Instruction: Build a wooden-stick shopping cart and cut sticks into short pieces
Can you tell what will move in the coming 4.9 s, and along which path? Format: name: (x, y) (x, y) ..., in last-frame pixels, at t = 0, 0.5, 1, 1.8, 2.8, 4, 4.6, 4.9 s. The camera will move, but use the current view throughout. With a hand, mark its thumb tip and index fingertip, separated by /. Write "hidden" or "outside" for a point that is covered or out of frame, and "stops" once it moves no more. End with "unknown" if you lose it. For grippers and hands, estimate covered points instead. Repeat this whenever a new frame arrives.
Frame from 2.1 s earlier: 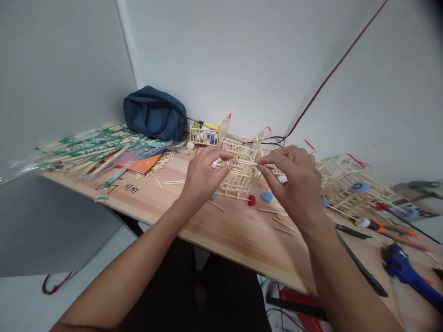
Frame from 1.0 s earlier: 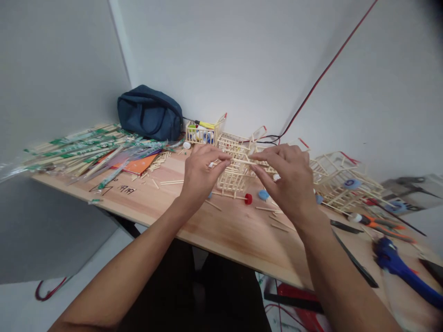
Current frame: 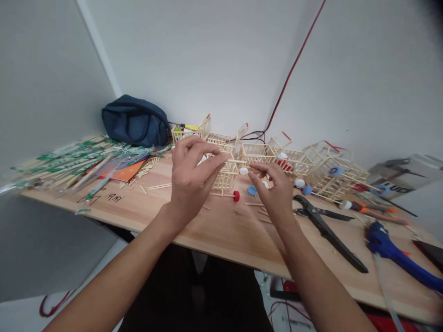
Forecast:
wooden-stick shopping cart with red and blue wheels: (224, 175) (224, 175) (224, 175) (228, 179) (228, 179) (215, 177) (214, 177) (214, 170)
left hand: (223, 163)/(232, 162) (217, 190)/(224, 192) (234, 161)/(239, 159) (241, 163)/(242, 163) (241, 162)/(240, 164) (210, 161)/(213, 156) (211, 163)/(214, 157) (211, 170)/(212, 149)
right hand: (253, 173)/(249, 168) (259, 173)/(254, 178) (249, 170)/(250, 164) (245, 167)/(243, 162) (243, 164)/(242, 166) (220, 163)/(215, 157) stops

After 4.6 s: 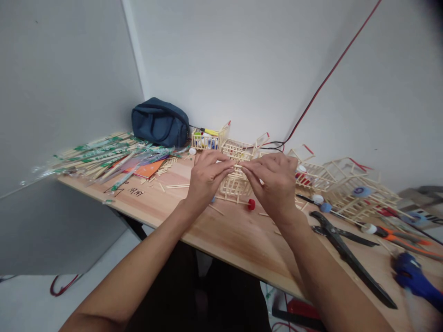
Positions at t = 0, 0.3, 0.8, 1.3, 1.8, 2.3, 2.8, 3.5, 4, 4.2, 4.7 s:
left hand: (234, 169)/(238, 164) (234, 176)/(237, 155) (198, 167)/(202, 154) (218, 173)/(222, 161) (202, 170)/(204, 161) (201, 170)/(204, 160) (212, 175)/(213, 162) (202, 171)/(203, 161) (206, 173)/(208, 166) (209, 176)/(214, 170) (215, 179)/(219, 174)
right hand: (244, 170)/(240, 167) (243, 169)/(240, 166) (262, 170)/(259, 157) (252, 182)/(247, 170) (280, 179)/(277, 162) (281, 178)/(278, 162) (266, 178)/(261, 167) (262, 196)/(255, 191) (233, 182)/(237, 173) (232, 182)/(232, 178) (241, 198)/(243, 182)

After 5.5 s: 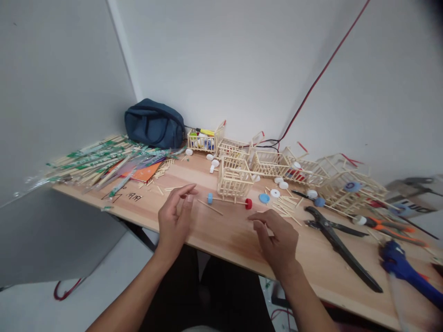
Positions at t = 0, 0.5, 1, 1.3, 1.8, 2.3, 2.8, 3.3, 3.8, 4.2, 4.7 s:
thin wooden stick: (210, 207) (210, 207) (208, 209) (242, 205) (237, 186) (232, 185) (253, 195) (271, 207) (260, 190) (255, 189) (239, 209)
left hand: (191, 198)/(194, 187) (197, 200)/(203, 197) (192, 198)/(199, 196) (192, 197)/(197, 193) (191, 198)/(195, 194) (191, 197)/(195, 192) (189, 195)/(193, 191) stops
right hand: (255, 219)/(250, 222) (226, 220)/(224, 216) (223, 215)/(222, 218) (258, 216)/(256, 215) (255, 196)/(253, 197) (252, 197)/(249, 198) (273, 208)/(271, 207) (291, 222)/(289, 221) (275, 202)/(273, 202) (269, 200)/(266, 200) (261, 217)/(259, 218)

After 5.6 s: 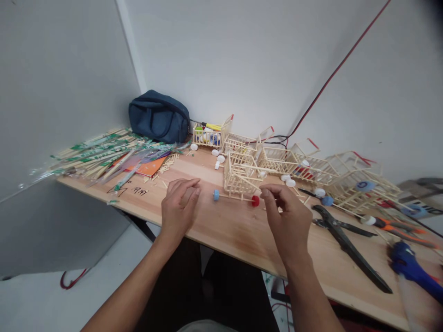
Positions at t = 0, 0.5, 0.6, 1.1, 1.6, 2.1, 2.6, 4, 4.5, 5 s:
thin wooden stick: (246, 181) (248, 180) (248, 180) (248, 182) (247, 184) (244, 204) (241, 242) (240, 211) hidden hidden
left hand: (199, 189)/(201, 182) (231, 182)/(232, 168) (233, 181)/(233, 169) (231, 174)/(235, 172) (233, 170)/(236, 173) (235, 168)/(237, 171) (236, 168)/(238, 167) (203, 205)/(206, 202) (188, 196)/(186, 219) (189, 190)/(188, 187)
right hand: (267, 192)/(262, 192) (269, 189)/(263, 190) (270, 189)/(263, 189) (266, 188)/(261, 189) (267, 190)/(261, 192) (266, 205)/(261, 208) (262, 236)/(256, 241) (259, 216)/(255, 221) unknown

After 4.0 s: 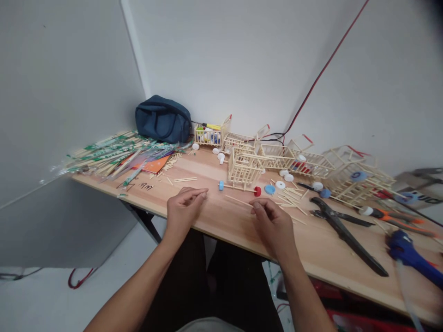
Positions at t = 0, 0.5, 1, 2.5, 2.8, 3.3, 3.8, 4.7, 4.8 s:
wooden-stick shopping cart with red and blue wheels: (244, 169) (244, 169) (244, 169) (244, 169) (244, 169) (250, 173) stops
left hand: (205, 195)/(207, 193) (191, 186)/(189, 207) (191, 182)/(191, 180) (245, 154)/(247, 145) (249, 155)/(251, 146) (269, 159)/(272, 154) (272, 158)/(271, 159) stops

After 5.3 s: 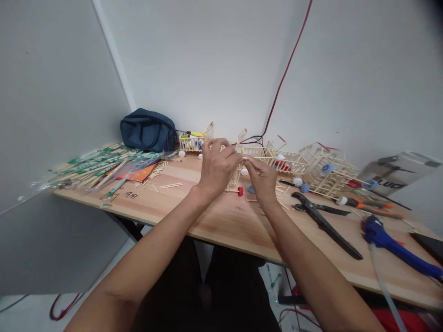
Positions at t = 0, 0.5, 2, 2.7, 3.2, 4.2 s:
wooden-stick shopping cart with red and blue wheels: (231, 175) (225, 171) (221, 173) (225, 173) (232, 174) (224, 177)
left hand: (244, 159)/(244, 159) (211, 161)/(211, 153) (217, 158)/(219, 156) (208, 172)/(212, 166) (219, 187)/(222, 175) (183, 154)/(186, 148)
right hand: (245, 162)/(240, 155) (245, 162)/(243, 148) (228, 158)/(221, 153) (247, 180)/(242, 178) (250, 181)/(245, 181) (241, 168)/(234, 168)

